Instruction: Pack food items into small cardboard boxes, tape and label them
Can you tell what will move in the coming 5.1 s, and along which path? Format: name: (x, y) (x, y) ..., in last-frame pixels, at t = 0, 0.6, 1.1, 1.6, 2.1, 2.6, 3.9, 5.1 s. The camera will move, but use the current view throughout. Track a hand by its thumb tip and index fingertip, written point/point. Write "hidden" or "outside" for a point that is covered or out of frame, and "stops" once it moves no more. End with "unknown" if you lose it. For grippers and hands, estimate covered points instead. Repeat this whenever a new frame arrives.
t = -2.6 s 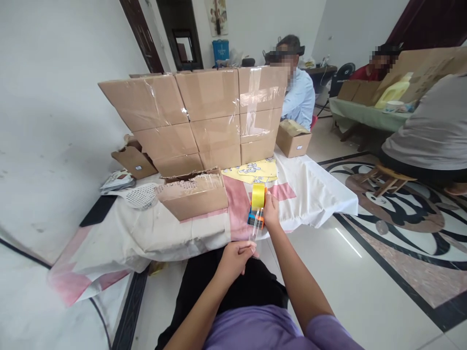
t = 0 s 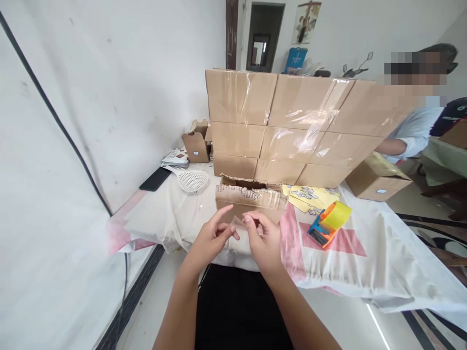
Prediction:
small cardboard box with torn flaps: (250, 199) (250, 199) (250, 199) (241, 203) (239, 201) (242, 203) (247, 203) (246, 198)
strip of clear tape: (239, 224) (233, 233) (247, 233) (237, 193) (231, 184) (228, 188) (229, 194) (233, 194)
left hand: (236, 224)/(233, 207) (231, 228)/(228, 210) (215, 215)/(211, 206) (221, 187)/(228, 180) (218, 187)/(222, 172) (224, 195)/(218, 172) (223, 202)/(226, 198) (219, 209)/(213, 196)
right hand: (248, 215)/(242, 217) (240, 224)/(231, 234) (251, 235)/(248, 234) (238, 189)/(241, 189) (231, 181)/(241, 166) (233, 187)/(234, 173) (238, 186)/(230, 184) (317, 201)/(313, 195)

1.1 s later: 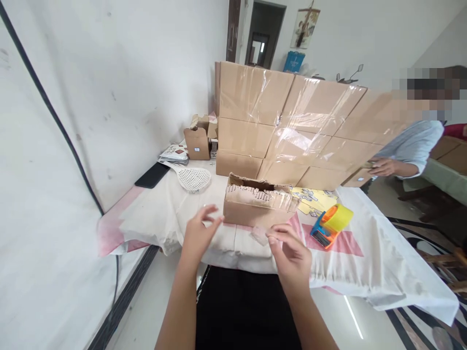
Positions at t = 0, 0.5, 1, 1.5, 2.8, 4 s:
small cardboard box with torn flaps: (259, 204) (250, 204) (248, 202) (250, 204) (255, 204) (253, 199)
strip of clear tape: (260, 235) (251, 194) (239, 184) (235, 188) (237, 195) (240, 194)
left hand: (224, 216)/(218, 206) (230, 187)/(237, 180) (226, 186)/(230, 171) (233, 195)/(226, 171) (232, 203)/(235, 199) (226, 210)/(220, 196)
right hand: (268, 238)/(266, 238) (256, 191)/(256, 190) (243, 181)/(250, 165) (242, 187)/(243, 173) (247, 186)/(237, 184) (316, 203)/(313, 197)

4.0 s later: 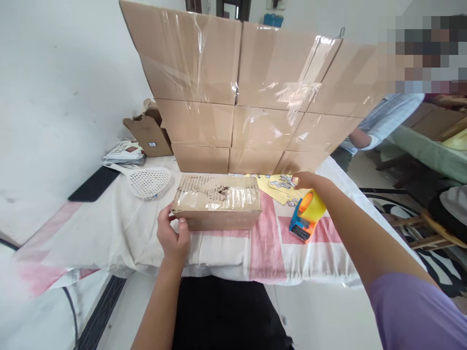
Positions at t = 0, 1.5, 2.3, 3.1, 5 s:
small white and blue label sticker: hidden hidden (282, 200) (270, 210) (253, 211)
left hand: (182, 218)/(172, 203) (182, 218)/(172, 203) (182, 218)/(173, 203) (181, 215)/(179, 209) (174, 208)/(178, 201)
right hand: (296, 189)/(292, 183) (305, 185)/(304, 184) (294, 207)/(289, 204) (271, 208)/(274, 202) (252, 211)/(251, 211)

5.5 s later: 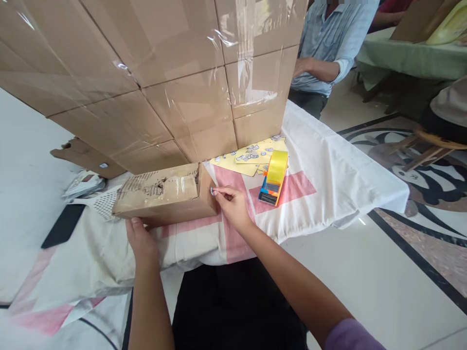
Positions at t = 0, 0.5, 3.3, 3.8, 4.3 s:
small cardboard box with torn flaps: (166, 194) (165, 195) hidden (303, 107) (303, 107)
left hand: (135, 217)/(140, 209) (133, 218)/(139, 210) (156, 215)/(172, 211) unknown
right hand: (214, 192)/(211, 192) (205, 198)/(206, 195) unknown

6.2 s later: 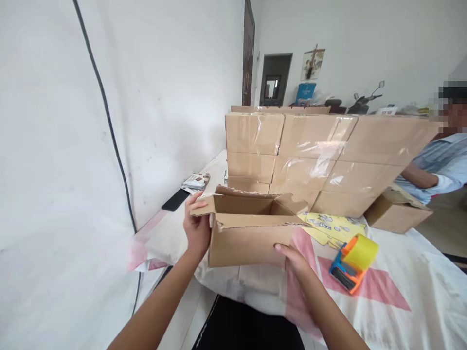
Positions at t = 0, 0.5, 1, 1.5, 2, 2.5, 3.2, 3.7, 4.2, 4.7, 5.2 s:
tape dispenser with yellow roll: (353, 262) (353, 262) (353, 262) (353, 262) (353, 262) (353, 262) (353, 262) (353, 262) (353, 262) (353, 262) (343, 258)
small cardboard box with tabbed flaps: (252, 231) (252, 227) (251, 225) (248, 228) (248, 221) (252, 224) (259, 226) stops
white printed food packet: (196, 181) (199, 176) (209, 168) (272, 221) (277, 221) (291, 223) (291, 223) (291, 223) hidden hidden hidden
left hand: (207, 204)/(206, 205) (214, 184)/(211, 178) (205, 171)/(201, 170) (226, 223)/(239, 217) (244, 220)/(249, 223) (237, 209)/(239, 207) (254, 218)/(255, 217) (248, 194)/(256, 201) (221, 229)/(226, 217) (264, 229)/(266, 214) (264, 232)/(263, 221)

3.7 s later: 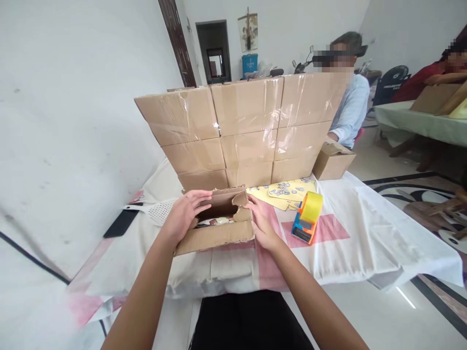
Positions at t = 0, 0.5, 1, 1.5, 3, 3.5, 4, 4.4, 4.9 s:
tape dispenser with yellow roll: (307, 217) (307, 217) (307, 217) (300, 217) (286, 233) (300, 273) (300, 233) (282, 232) (267, 225)
strip of clear tape: hidden hidden hidden hidden (273, 271) (215, 257) (154, 241) (166, 231) (172, 242)
left hand: (190, 191)/(205, 195) (170, 240)/(180, 221) (222, 221)/(222, 203) (224, 223)/(222, 211) (272, 260)/(269, 274) (246, 282)/(251, 277) (149, 244)/(154, 238) (160, 233)/(156, 225) (164, 253)/(159, 243)
right hand: (247, 220)/(241, 206) (245, 214)/(247, 211) (255, 215)/(259, 200) (311, 207)/(309, 212) (306, 220)/(292, 217) (327, 258)/(306, 288) (302, 210)/(298, 213) (274, 206)/(280, 193) (166, 222)/(179, 218)

